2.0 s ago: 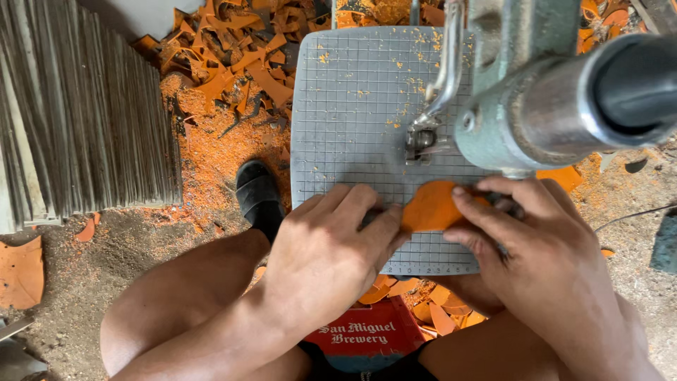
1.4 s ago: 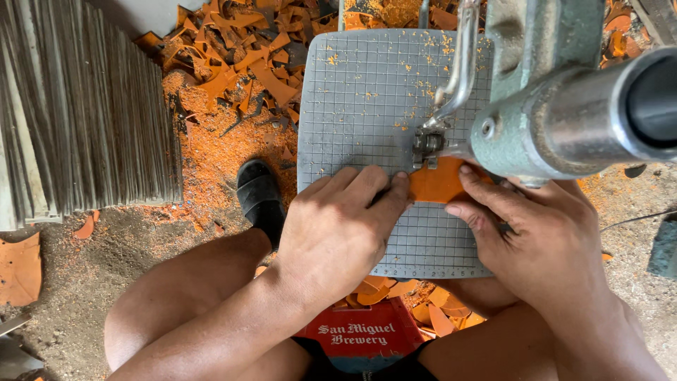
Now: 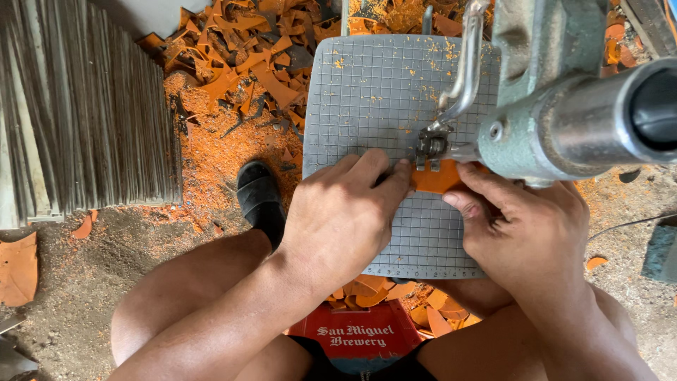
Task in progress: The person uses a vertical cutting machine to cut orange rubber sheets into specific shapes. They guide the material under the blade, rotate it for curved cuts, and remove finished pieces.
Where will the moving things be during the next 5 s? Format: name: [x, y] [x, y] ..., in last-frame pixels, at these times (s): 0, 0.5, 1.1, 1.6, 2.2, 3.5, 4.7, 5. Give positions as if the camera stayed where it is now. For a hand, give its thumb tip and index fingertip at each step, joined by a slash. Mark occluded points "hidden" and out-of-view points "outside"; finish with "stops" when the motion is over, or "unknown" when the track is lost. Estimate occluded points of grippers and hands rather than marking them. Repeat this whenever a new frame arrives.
small orange rubber piece: [442, 176] [446, 166] [453, 142] [440, 98] [471, 173] hidden hidden hidden
left hand: [402, 190]/[404, 168] [387, 181]/[406, 158] [397, 170]/[410, 143] [375, 128]/[398, 96] [320, 118]/[299, 97] [343, 128]/[298, 75] [309, 141]/[302, 137] [312, 141]/[305, 132]
right hand: [459, 200]/[467, 172] [456, 187]/[466, 164] [455, 168]/[470, 146] [463, 125]/[465, 105] [493, 205]/[493, 170] [458, 159]/[468, 113] [489, 179]/[576, 165] [513, 178]/[536, 180]

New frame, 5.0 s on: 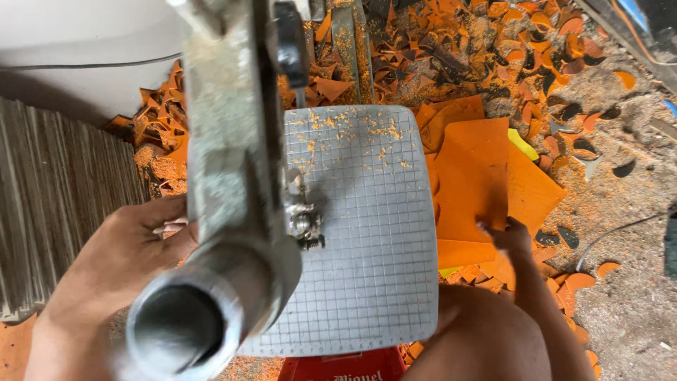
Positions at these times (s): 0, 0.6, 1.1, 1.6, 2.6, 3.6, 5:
large orange rubber sheet: [473, 180] [624, 237] outside [322, 378] outside outside [294, 378]
left hand: [204, 226]/[209, 212] [189, 267]/[151, 221] outside outside outside/[258, 340] outside/[269, 299] [308, 311]/[248, 218]
right hand: [460, 209]/[492, 204] [623, 360]/[629, 323] outside/[448, 347] outside/[365, 322] outside/[326, 301] [307, 346]/[350, 274] [318, 278]/[338, 216]

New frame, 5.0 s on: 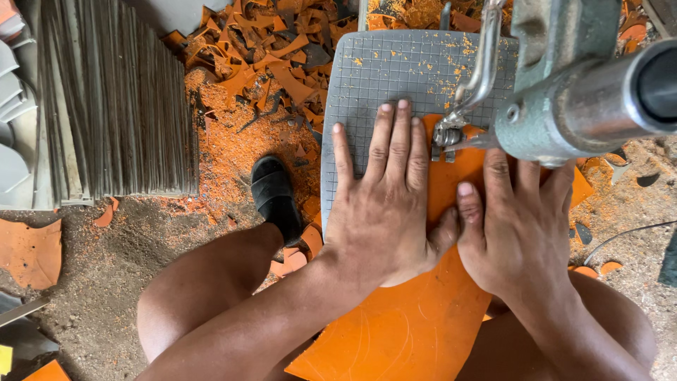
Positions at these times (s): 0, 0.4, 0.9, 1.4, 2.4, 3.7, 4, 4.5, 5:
large orange rubber sheet: [428, 270] [437, 261] [444, 248] [454, 243] [469, 220] [492, 167] [489, 160] [497, 119] [464, 91]
left hand: [453, 213]/[410, 119] [459, 198]/[411, 102] [465, 175]/[411, 82] [473, 179]/[411, 72] [401, 242]/[398, 151] [398, 200]/[403, 139] [385, 200]/[401, 142] [418, 211]/[407, 151] [420, 142]/[406, 71]
right hand: [463, 187]/[496, 131] [471, 173]/[496, 119] [484, 151]/[500, 91] [494, 134]/[503, 74] [463, 202]/[495, 138] [491, 95]/[488, 56] [495, 86]/[490, 47] [510, 140]/[508, 98] [519, 105]/[512, 50]

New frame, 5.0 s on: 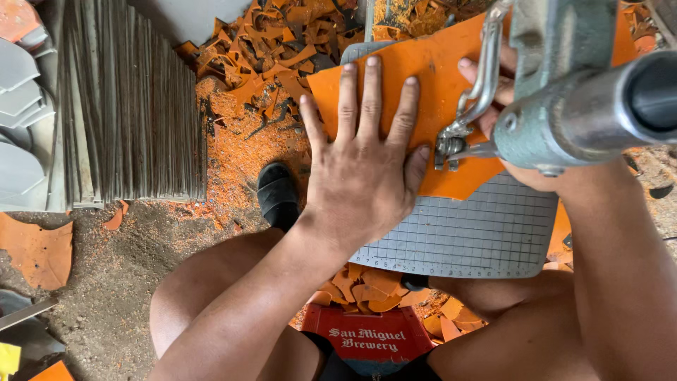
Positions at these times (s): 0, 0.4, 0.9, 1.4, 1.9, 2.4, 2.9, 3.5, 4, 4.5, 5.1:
large orange rubber sheet: [465, 101] [458, 88] [456, 77] [455, 63] [470, 46] [506, 193] [475, 243] [445, 244] [441, 241] [436, 234] [394, 220]
left hand: [422, 150]/[409, 81] [419, 138]/[407, 69] [419, 119]/[415, 53] [420, 102]/[419, 36] [414, 89]/[414, 16] [415, 269]/[366, 160] [465, 336]/[420, 221] [457, 314]/[415, 213] [453, 303]/[417, 210] [441, 266]/[418, 184] [407, 213]/[413, 134]
right hand: [520, 115]/[513, 61] [483, 103]/[501, 17] [482, 86]/[497, 23] [473, 77]/[485, 35] [479, 78]/[493, 51] [510, 202]/[550, 167] [475, 262]/[505, 245] [489, 160]/[480, 126] [488, 153]/[471, 115] [486, 142]/[472, 109] [493, 159]/[504, 107]

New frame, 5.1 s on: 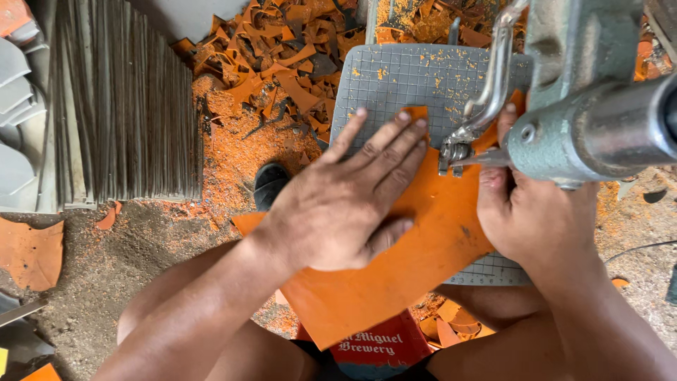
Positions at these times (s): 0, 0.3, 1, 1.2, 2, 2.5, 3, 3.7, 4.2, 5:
large orange rubber sheet: [397, 228] [384, 207] [385, 177] [380, 157] [416, 127] [432, 110] [442, 97] [445, 78] [449, 70] [458, 62]
left hand: [411, 221]/[419, 140] [396, 165]/[405, 81] [381, 66]/outside [421, 224]/[379, 158] [431, 129]/[429, 61] [431, 103]/[434, 39] [428, 82]/[428, 19] [443, 61]/[423, 23] [433, 232]/[401, 178] [424, 203]/[405, 147]
right hand: [499, 166]/[511, 114] [488, 184]/[505, 126] [490, 176]/[501, 142] [496, 197]/[519, 155] [496, 260]/[497, 231] [477, 258]/[495, 223] [479, 239]/[493, 208] [473, 223]/[493, 196] [472, 223]/[496, 194] [467, 211]/[492, 182]

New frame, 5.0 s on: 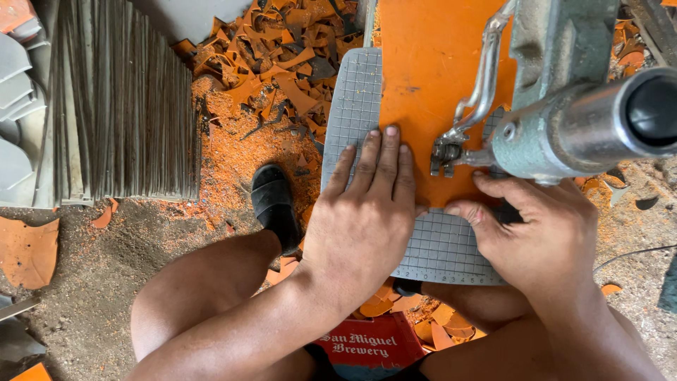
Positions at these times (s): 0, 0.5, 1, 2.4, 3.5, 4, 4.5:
large orange rubber sheet: [450, 66] [463, 61] [479, 57] [614, 50] [573, 185] [580, 234] [591, 227]
left hand: [416, 202]/[397, 147] [414, 196]/[403, 133] [410, 182]/[412, 120] [417, 144]/[441, 98] [406, 158]/[403, 136] [427, 207]/[417, 194] [424, 197]/[418, 191]
right hand: [458, 211]/[482, 182] [451, 198]/[479, 174] [446, 197]/[477, 172] [486, 205]/[497, 176] [485, 201]/[512, 157] [468, 210]/[511, 170] [466, 202]/[502, 178]

